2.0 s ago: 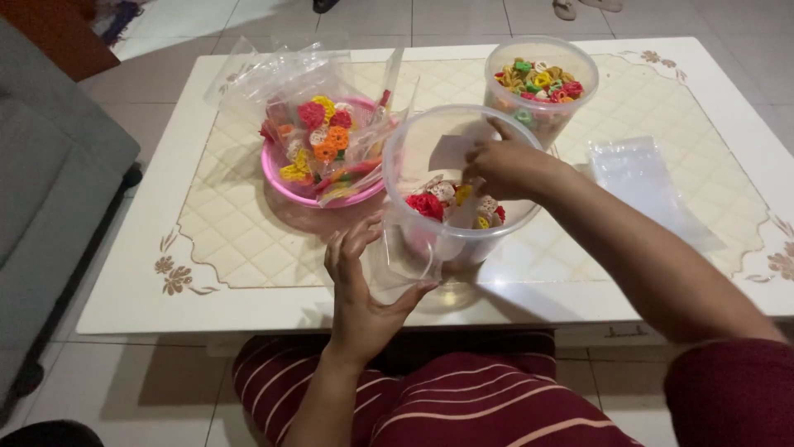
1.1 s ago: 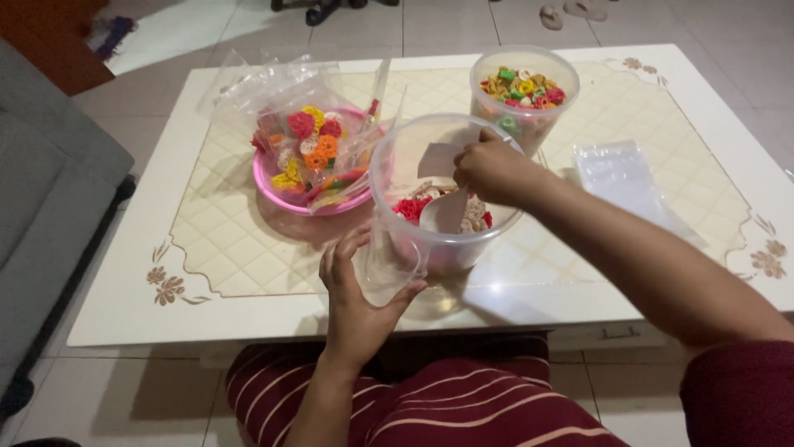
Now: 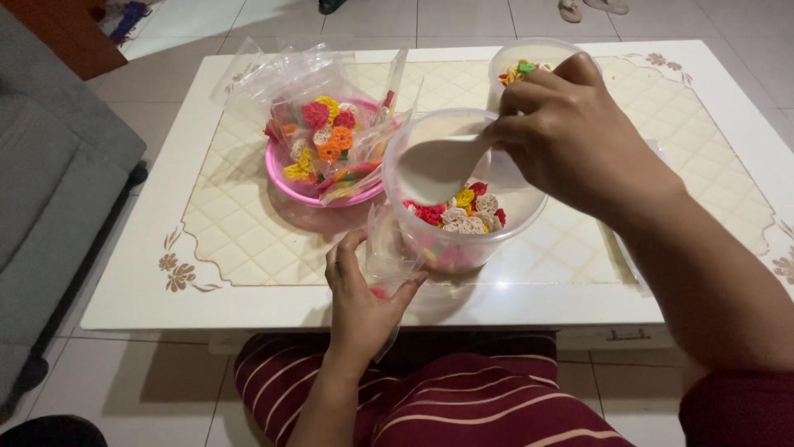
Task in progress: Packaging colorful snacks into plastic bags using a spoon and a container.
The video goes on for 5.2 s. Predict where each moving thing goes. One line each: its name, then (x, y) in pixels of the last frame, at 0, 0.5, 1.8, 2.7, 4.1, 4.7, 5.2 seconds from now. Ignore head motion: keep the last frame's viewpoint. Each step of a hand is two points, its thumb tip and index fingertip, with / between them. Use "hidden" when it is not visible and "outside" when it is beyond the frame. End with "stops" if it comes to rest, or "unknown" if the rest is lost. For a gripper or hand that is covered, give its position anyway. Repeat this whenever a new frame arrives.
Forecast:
white plastic spoon: (457, 158) (460, 210) (462, 197) (466, 207) (477, 207) (462, 208) (464, 162)
right hand: (494, 141)/(482, 146) (474, 193)/(476, 200) (487, 182)/(482, 184) (484, 197)/(481, 199) (490, 187)/(480, 189) (482, 194)/(470, 189) (511, 151)/(498, 150)

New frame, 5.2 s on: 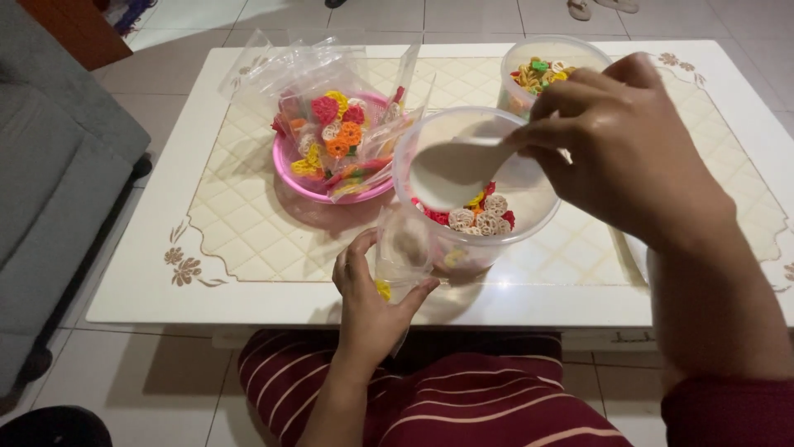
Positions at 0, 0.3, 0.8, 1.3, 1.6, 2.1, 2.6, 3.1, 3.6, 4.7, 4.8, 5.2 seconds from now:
white plastic spoon: (476, 163) (469, 181) (470, 190) (485, 169) (482, 154) (450, 195) (460, 204) (464, 181) (479, 173) (474, 176) (465, 192) (487, 197)
clear plastic snack bag: (401, 266) (393, 269) (393, 266) (398, 267) (397, 269) (386, 268) stops
left hand: (435, 286)/(379, 235) (427, 290)/(368, 241) (426, 290)/(369, 243) (432, 286)/(375, 237) (431, 289)/(374, 239) (422, 290)/(362, 243) (420, 289)/(361, 244) (420, 291)/(361, 243) (423, 290)/(364, 242) (425, 284)/(365, 236) (426, 284)/(369, 238) (422, 290)/(364, 245)
right hand: (525, 152)/(513, 152) (484, 155)/(494, 161) (497, 179)/(491, 173) (530, 161)/(523, 160) (513, 144)/(503, 139) (474, 166)/(472, 171) (482, 178)/(480, 183) (492, 178)/(491, 176) (508, 163)/(508, 166) (515, 183)/(501, 175) (511, 197)/(492, 194) (515, 183)/(512, 188)

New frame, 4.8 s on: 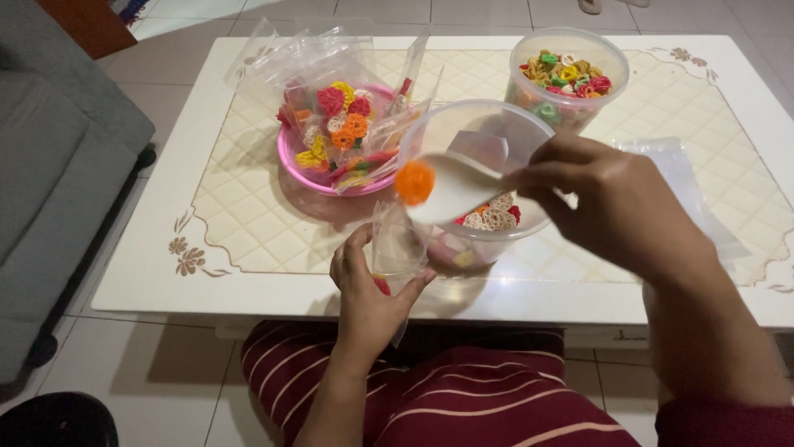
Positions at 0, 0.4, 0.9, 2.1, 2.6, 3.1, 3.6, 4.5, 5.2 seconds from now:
white plastic spoon: (474, 186) (494, 192) (479, 212) (464, 215) (474, 209) (502, 171) (490, 173) (477, 208) (472, 209)
clear plastic snack bag: (398, 257) (393, 261) (394, 261) (396, 265) (376, 260) (394, 257) stops
left hand: (431, 279)/(374, 232) (427, 284)/(370, 239) (427, 284)/(369, 237) (434, 292)/(371, 243) (413, 273)/(355, 225) (427, 271)/(378, 228) (428, 277)/(378, 231) stops
right hand: (520, 192)/(502, 188) (524, 178)/(521, 183) (499, 193)/(498, 199) (465, 184)/(466, 193) (483, 197)/(481, 194) (545, 157)/(530, 154) (526, 159)/(514, 157) (490, 182)/(490, 186) (487, 196)/(481, 199)

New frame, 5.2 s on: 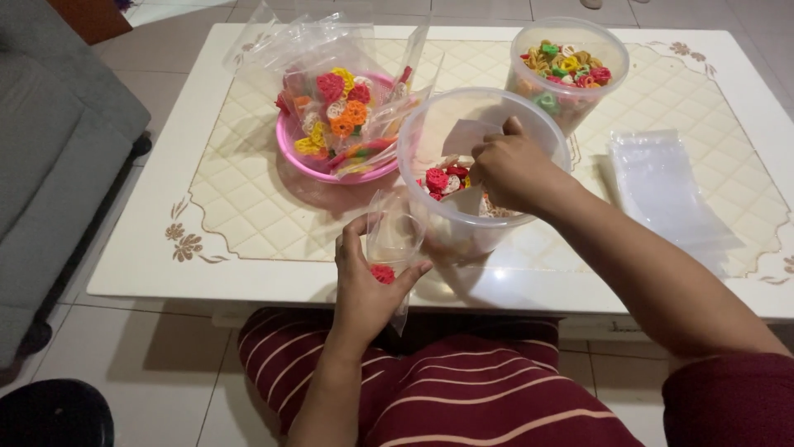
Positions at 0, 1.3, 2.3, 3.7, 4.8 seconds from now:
white plastic spoon: (470, 199) (479, 165) hidden (480, 185) (472, 200)
right hand: (485, 186)/(479, 189) (512, 148)/(501, 148) (437, 183)/(451, 192) (498, 166)/(502, 168) (483, 188)/(483, 190)

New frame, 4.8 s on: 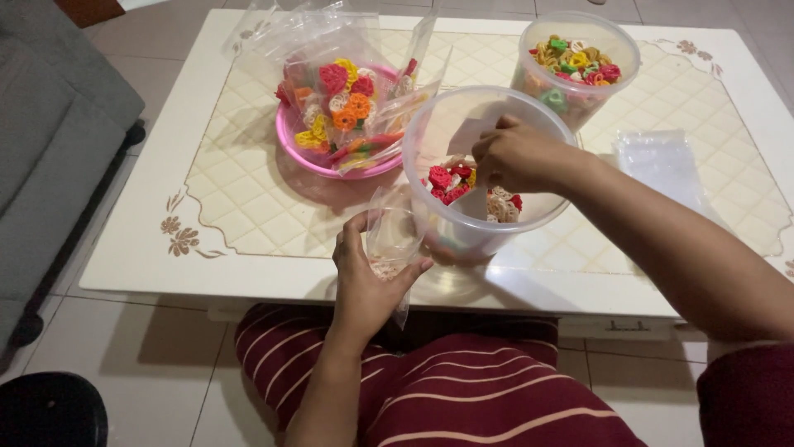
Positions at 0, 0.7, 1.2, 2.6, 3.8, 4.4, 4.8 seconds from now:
white plastic spoon: (475, 199) (470, 198) (460, 192) (491, 158) (498, 167) stops
clear plastic snack bag: (392, 243) (386, 247) (382, 243) (377, 246) (455, 219) (445, 251) (445, 269)
left hand: (431, 268)/(376, 216) (430, 265)/(371, 212) (427, 264)/(369, 212) (418, 262)/(362, 216) (446, 267)/(443, 244) (464, 270)/(448, 262) (322, 279)/(306, 243)
right hand: (487, 187)/(486, 189) (486, 180)/(477, 179) (481, 172)/(471, 174) (530, 135)/(517, 143) (466, 275)/(466, 253) (462, 288)/(461, 274) (464, 280)/(464, 278)

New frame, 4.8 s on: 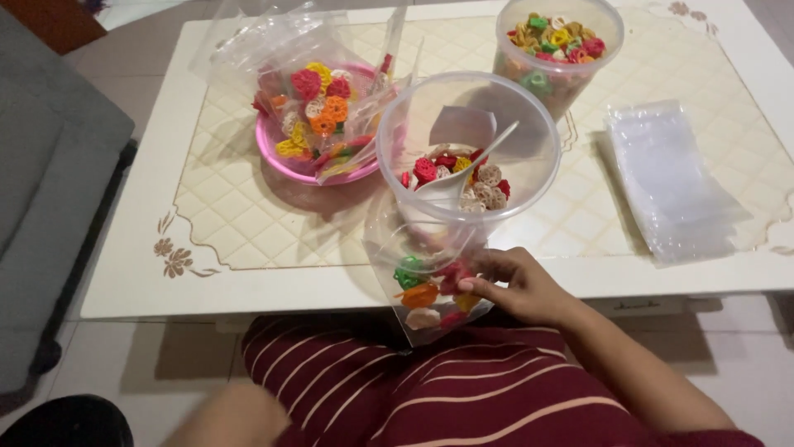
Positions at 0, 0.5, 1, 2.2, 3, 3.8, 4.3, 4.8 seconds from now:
clear plastic snack bag: (434, 276) (442, 291) (450, 292) (454, 275) (454, 285) (449, 276) (463, 281) (452, 286)
right hand: (455, 286)/(454, 283) (470, 294)/(465, 293) (476, 288)/(473, 290) (468, 277)/(477, 262) (467, 282)/(469, 247) (471, 284)/(476, 260) (482, 260)/(484, 250) (467, 288)/(469, 255)

